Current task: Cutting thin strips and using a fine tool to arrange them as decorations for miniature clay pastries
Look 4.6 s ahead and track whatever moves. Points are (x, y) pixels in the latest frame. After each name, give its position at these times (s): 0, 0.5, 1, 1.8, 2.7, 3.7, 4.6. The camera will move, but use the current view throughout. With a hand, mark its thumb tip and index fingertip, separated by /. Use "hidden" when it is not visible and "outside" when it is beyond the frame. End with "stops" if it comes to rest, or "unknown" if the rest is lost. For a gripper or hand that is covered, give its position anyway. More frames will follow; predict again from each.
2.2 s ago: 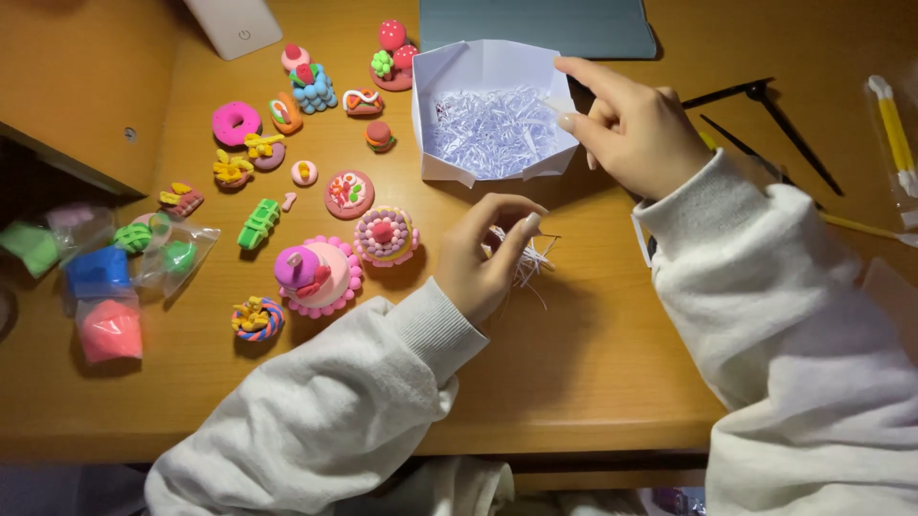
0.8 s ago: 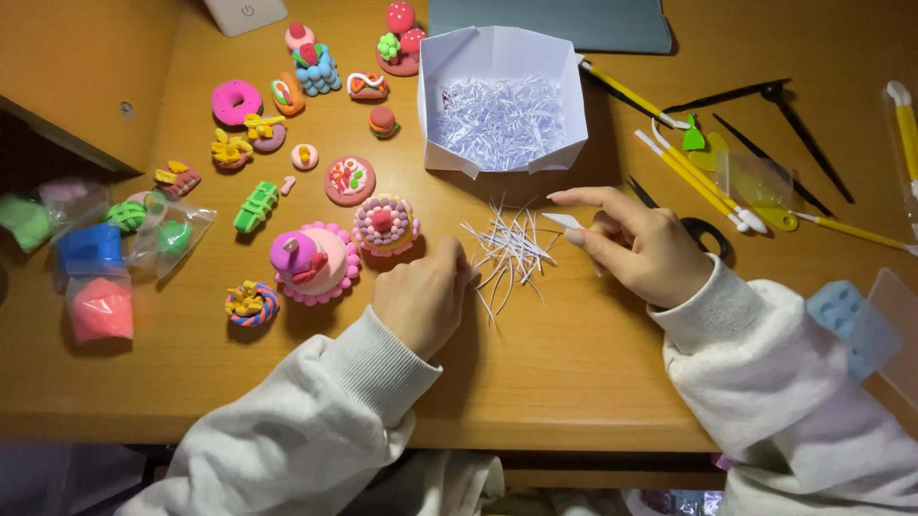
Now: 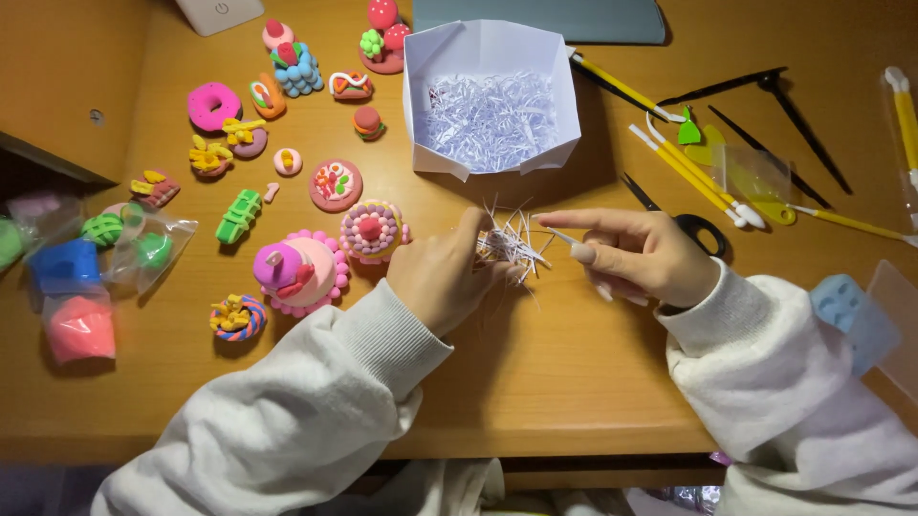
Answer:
yellow sculpting tool with white blade tip: (565, 239) (574, 231) (581, 219) (562, 241) (563, 232) (565, 230) (594, 194)
thin white paper strip: hidden (520, 225) (533, 236) (538, 234) (542, 240) (540, 243) hidden
left hand: (512, 273)/(486, 231) (507, 232)/(500, 233) (508, 251)/(500, 247) (534, 249)/(528, 242) (532, 253)/(525, 247) (532, 251)/(524, 247) (537, 242)/(525, 220)
right hand: (581, 254)/(549, 220) (586, 245)/(554, 189) (590, 233)/(566, 197) (576, 254)/(554, 222) (564, 239)/(548, 209) (566, 239)/(549, 203) (603, 211)/(585, 169)

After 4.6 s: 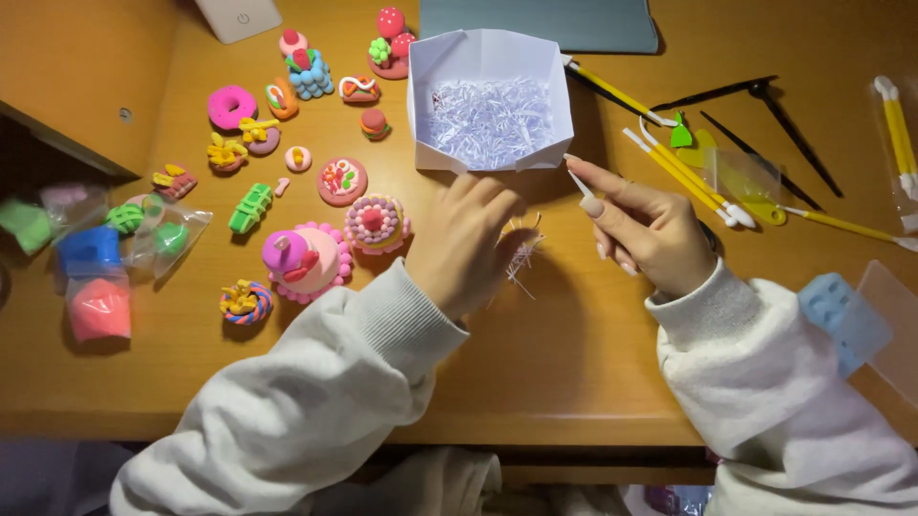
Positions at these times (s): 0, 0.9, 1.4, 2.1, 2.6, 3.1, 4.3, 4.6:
yellow sculpting tool with white blade tip: (582, 188) (551, 244) (605, 219) (575, 243) (585, 220) (598, 195) (586, 199) (587, 202)
thin white paper strip: hidden (525, 231) (555, 209) (542, 234) (547, 215) (543, 246) hidden hidden
left hand: (530, 233)/(518, 212) (517, 268)/(509, 239) (551, 263)/(527, 183) (535, 243)/(524, 243) (530, 235)/(523, 236) (540, 255)/(535, 248) (523, 159)/(523, 172) (459, 142)/(472, 147)
right hand: (591, 203)/(575, 164) (561, 256)/(537, 230) (614, 235)/(595, 193) (581, 256)/(558, 217) (596, 238)/(593, 164) (606, 214)/(594, 174) (591, 216)/(579, 178) (594, 218)/(577, 180)

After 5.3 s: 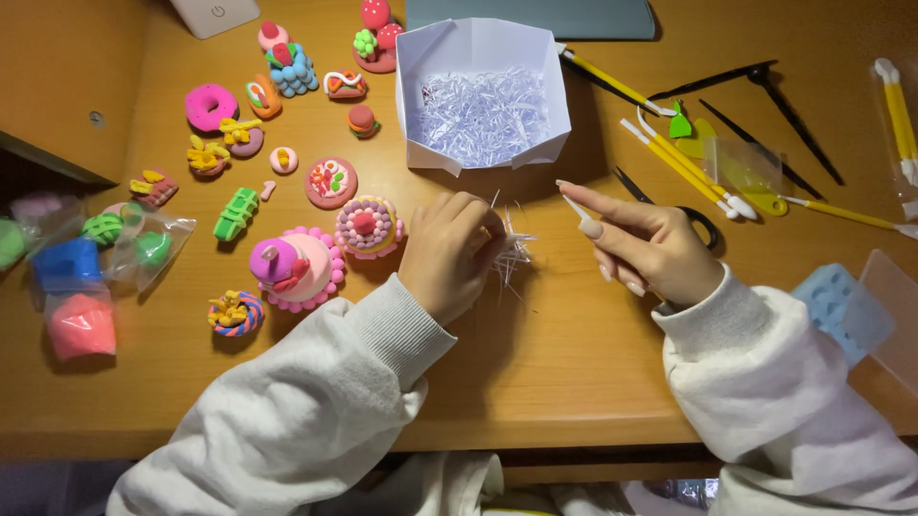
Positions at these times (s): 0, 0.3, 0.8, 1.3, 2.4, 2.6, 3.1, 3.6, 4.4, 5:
yellow sculpting tool with white blade tip: (578, 211) (562, 236) (559, 236) (592, 213) (591, 210) (571, 236) (595, 192) (580, 201) (592, 191) (566, 209)
thin white paper strip: (521, 236) (525, 228) (530, 227) (547, 218) (531, 196) (541, 203) (558, 238) (549, 211) hidden hidden
left hand: (506, 242)/(494, 233) (514, 230)/(500, 230) (520, 231)/(504, 231) (508, 222)/(522, 201) (520, 233)/(505, 234) (519, 228)/(507, 229) (532, 240)/(523, 243) (530, 239)/(524, 237) (501, 74)/(502, 86) (501, 226)/(498, 211)
right hand: (590, 229)/(570, 189) (578, 253)/(548, 212) (574, 252)/(548, 218) (607, 232)/(585, 190) (605, 231)/(583, 184) (586, 255)/(559, 207) (602, 209)/(589, 167) (587, 219)/(576, 178) (596, 207)/(587, 162) (576, 227)/(559, 178)

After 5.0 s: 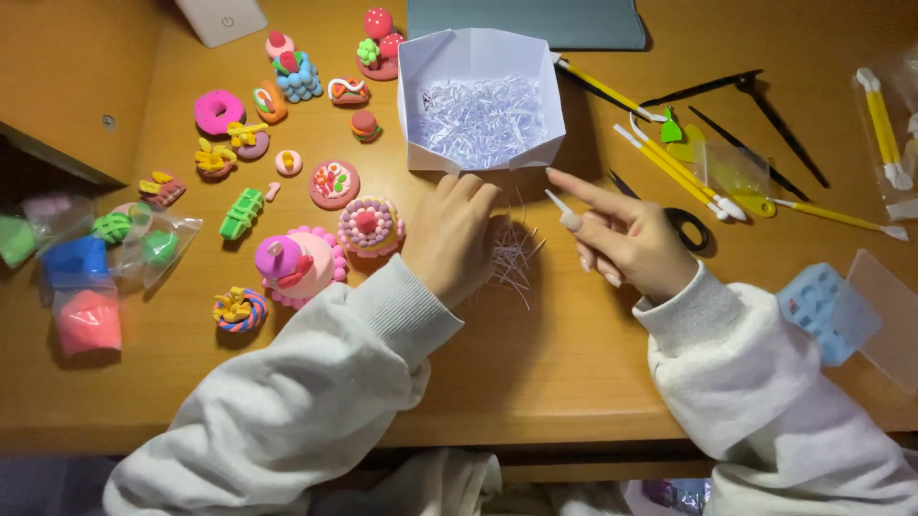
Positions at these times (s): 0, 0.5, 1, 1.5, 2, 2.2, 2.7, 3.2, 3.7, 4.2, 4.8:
yellow sculpting tool with white blade tip: (561, 205) (522, 214) (536, 198) (562, 181) (564, 168) (552, 195) (550, 200) (566, 169) (562, 177) (564, 174) (558, 199)
thin white paper strip: hidden (507, 215) (520, 196) (532, 182) (544, 216) (530, 201) (527, 199) (532, 151) hidden hidden hidden
left hand: (499, 224)/(496, 209) (492, 201)/(496, 198) (524, 209)/(526, 204) (523, 209)/(519, 204) (525, 217)/(520, 218) (521, 210)/(517, 212) (521, 209)/(516, 211) (521, 161)/(523, 165) (463, 131)/(473, 101) (514, 261)/(492, 226) (506, 220)/(496, 217)
right hand: (571, 223)/(555, 175) (532, 223)/(506, 199) (548, 216)/(529, 177) (572, 199)/(555, 155) (572, 184)/(560, 146) (566, 212)/(547, 164) (563, 217)/(542, 167) (573, 185)/(560, 146) (568, 193)/(549, 155) (572, 189)/(556, 154) (571, 214)/(544, 182)

